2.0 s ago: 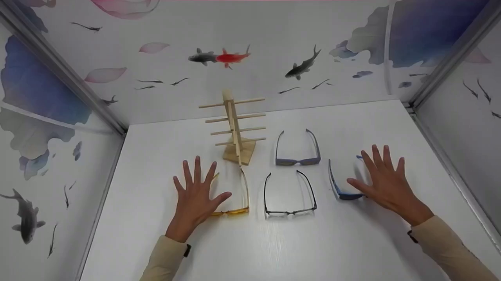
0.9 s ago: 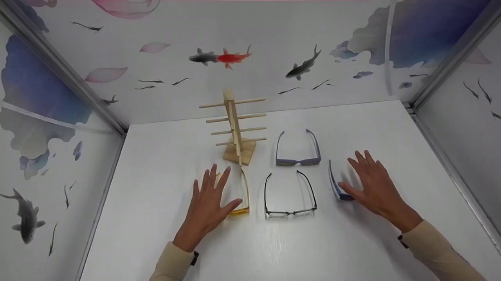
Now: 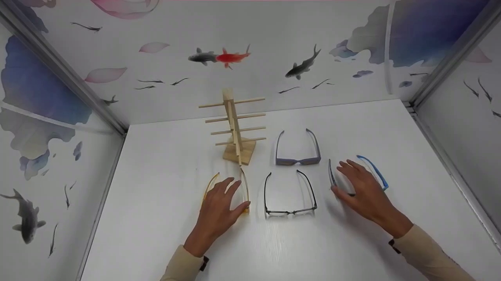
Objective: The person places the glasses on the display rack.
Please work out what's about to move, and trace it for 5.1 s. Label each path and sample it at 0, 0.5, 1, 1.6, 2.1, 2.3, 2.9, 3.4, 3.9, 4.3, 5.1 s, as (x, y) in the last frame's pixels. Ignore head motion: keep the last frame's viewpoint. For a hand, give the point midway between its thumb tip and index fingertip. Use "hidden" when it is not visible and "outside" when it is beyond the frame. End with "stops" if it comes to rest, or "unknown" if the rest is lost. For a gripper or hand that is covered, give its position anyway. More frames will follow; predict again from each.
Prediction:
left hand: (249, 192) (255, 196) (262, 199) (272, 205) (273, 205) (272, 204) (272, 203) (272, 202) (270, 202) stops
right hand: (338, 179) (332, 182) (326, 187) (321, 191) (319, 195) (319, 196) (317, 198) (315, 199) (314, 199) (313, 198) (315, 194)

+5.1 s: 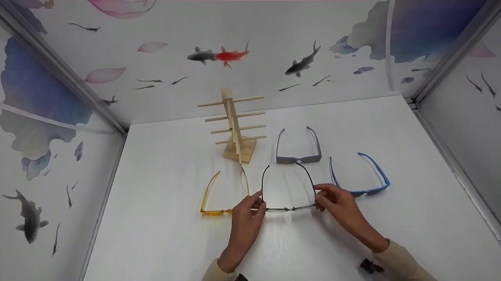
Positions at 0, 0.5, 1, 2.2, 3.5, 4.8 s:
black thin-framed glasses: (289, 208) (278, 205) (266, 200) (250, 183) (242, 169) (240, 162)
left hand: (269, 198) (258, 195) (246, 190) (230, 175) (223, 162) (222, 153)
right hand: (316, 193) (305, 189) (292, 184) (274, 168) (266, 157) (264, 150)

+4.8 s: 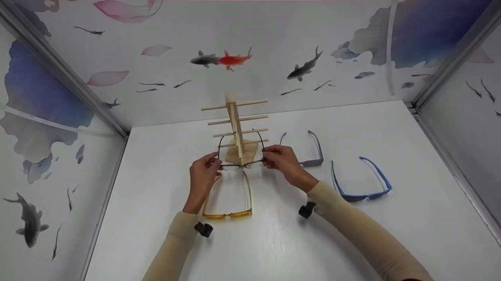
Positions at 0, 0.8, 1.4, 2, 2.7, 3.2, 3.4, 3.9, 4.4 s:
left hand: (224, 157) (225, 156) (225, 156) (223, 155) (218, 165) (215, 179) (214, 185) (212, 194) (211, 201)
right hand: (266, 153) (266, 152) (267, 154) (268, 153) (274, 162) (274, 176) (272, 179) (268, 189) (263, 197)

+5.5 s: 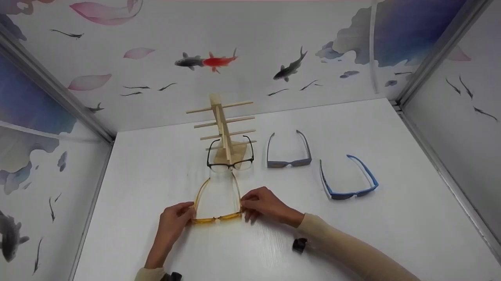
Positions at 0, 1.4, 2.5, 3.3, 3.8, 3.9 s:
yellow glasses: (217, 219) (232, 225) (242, 229) (239, 218) (239, 208) (240, 206)
left hand: (199, 207) (212, 211) (219, 212) (215, 203) (215, 196) (215, 194)
right hand: (243, 205) (258, 211) (270, 212) (266, 200) (265, 191) (266, 189)

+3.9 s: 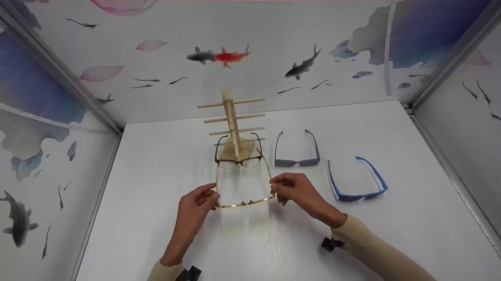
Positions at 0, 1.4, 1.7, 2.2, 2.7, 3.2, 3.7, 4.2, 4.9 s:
yellow glasses: (247, 203) (246, 185) (245, 183) (243, 173) (241, 166) (240, 162) (240, 158) (238, 154) (239, 151)
left hand: (222, 190) (222, 175) (221, 173) (220, 163) (219, 157) (218, 153) (219, 149) (216, 146) (218, 144)
right hand: (273, 187) (273, 168) (272, 167) (270, 158) (268, 153) (266, 150) (266, 146) (264, 142) (264, 139)

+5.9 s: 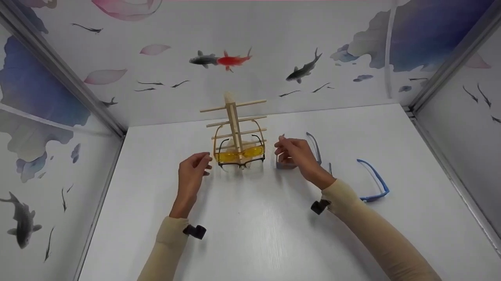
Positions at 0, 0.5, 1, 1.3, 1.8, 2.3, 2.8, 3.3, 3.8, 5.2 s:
left hand: (214, 155) (217, 167) (225, 171) (230, 174) (240, 176) (256, 183) (269, 186) (281, 188) (293, 193) (331, 194)
right hand: (280, 143) (295, 152) (304, 157) (308, 159) (320, 160) (336, 164) (356, 166) (376, 167) (385, 174) (383, 181)

